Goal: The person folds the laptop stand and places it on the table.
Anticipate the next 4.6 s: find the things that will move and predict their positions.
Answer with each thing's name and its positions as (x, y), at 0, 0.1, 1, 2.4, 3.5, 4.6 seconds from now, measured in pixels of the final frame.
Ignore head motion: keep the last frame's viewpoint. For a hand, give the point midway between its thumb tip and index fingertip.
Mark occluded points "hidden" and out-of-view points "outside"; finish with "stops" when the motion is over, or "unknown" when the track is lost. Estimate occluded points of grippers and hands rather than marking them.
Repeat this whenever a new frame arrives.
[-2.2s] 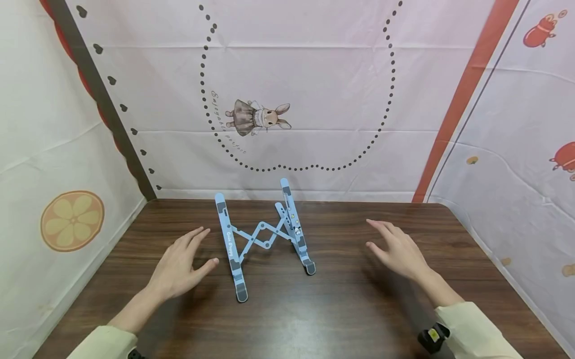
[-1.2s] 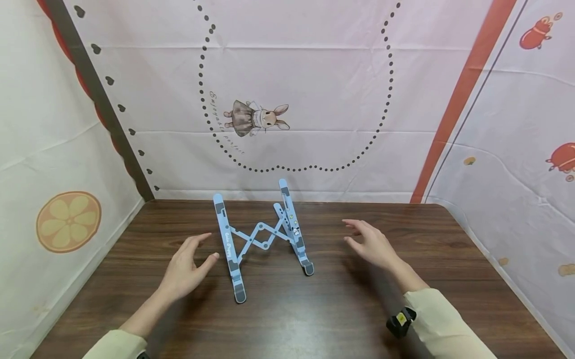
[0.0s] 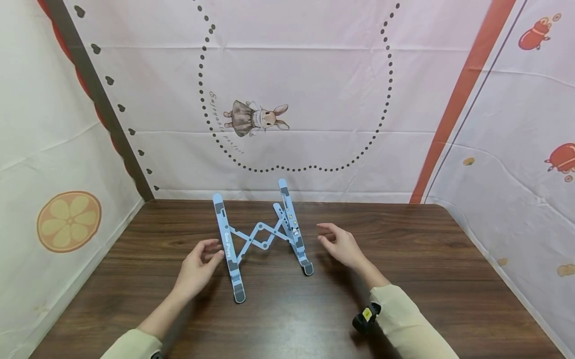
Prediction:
light blue folding laptop stand: (262, 236) (262, 236) (262, 236) (263, 235) (276, 234) (292, 231)
left hand: (216, 247) (217, 247) (220, 246) (224, 250) (237, 244) (253, 237)
right hand: (315, 233) (313, 232) (300, 231) (295, 231) (308, 236) (323, 236)

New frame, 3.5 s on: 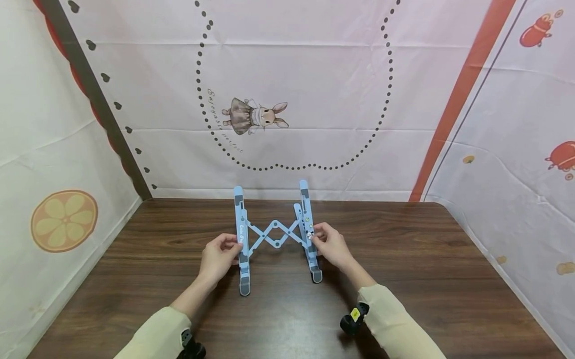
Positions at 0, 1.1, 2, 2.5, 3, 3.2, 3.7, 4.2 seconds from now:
light blue folding laptop stand: (276, 233) (291, 230) (297, 229) stops
left hand: (236, 244) (252, 236) (258, 234) stops
right hand: (308, 235) (323, 235) stops

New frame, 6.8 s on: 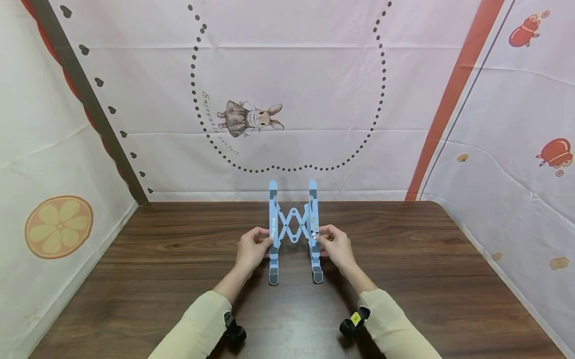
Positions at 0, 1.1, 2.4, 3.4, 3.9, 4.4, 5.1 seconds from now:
left hand: (268, 237) (273, 239) (278, 239) (280, 240) stops
right hand: (313, 235) (310, 236) (303, 237) (300, 238) stops

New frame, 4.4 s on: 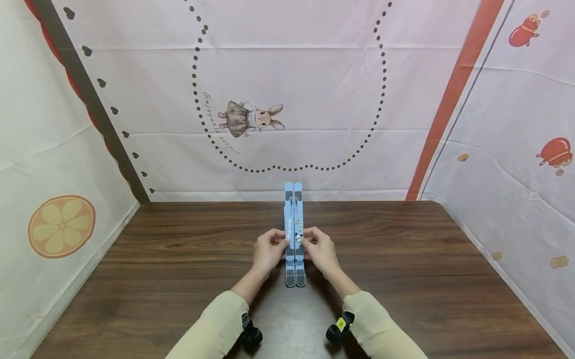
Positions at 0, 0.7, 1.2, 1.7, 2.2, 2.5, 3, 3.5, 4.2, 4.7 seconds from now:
left hand: (285, 239) (285, 239) (285, 239) (284, 239) (283, 246) (283, 253) (288, 272) (291, 279) (281, 278) (273, 274)

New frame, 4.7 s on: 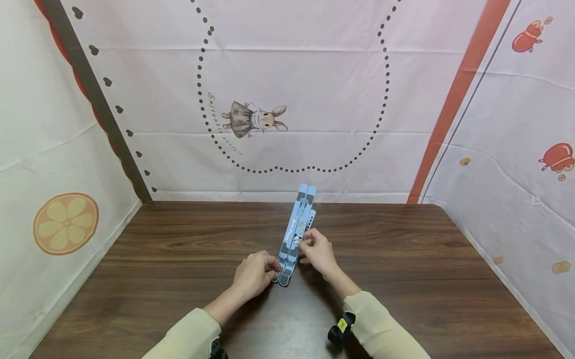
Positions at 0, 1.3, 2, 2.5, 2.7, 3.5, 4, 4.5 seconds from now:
left hand: (275, 275) (278, 274) (266, 267) (265, 268) (264, 267) (258, 261) (254, 257) (252, 253)
right hand: (295, 242) (296, 243) (293, 244) (292, 245) (292, 244) (309, 232) (320, 218) (326, 210)

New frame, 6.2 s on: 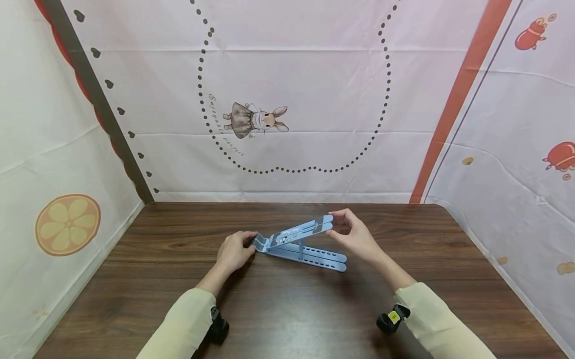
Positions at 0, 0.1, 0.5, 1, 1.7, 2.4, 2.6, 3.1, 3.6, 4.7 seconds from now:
left hand: (250, 240) (250, 240) (251, 237) (251, 235) (260, 239) (270, 240) (270, 240) (271, 236) (272, 233) (273, 230)
right hand: (325, 224) (325, 226) (322, 229) (319, 233) (319, 233) (319, 233) (319, 233) (317, 233) (315, 235) (313, 239)

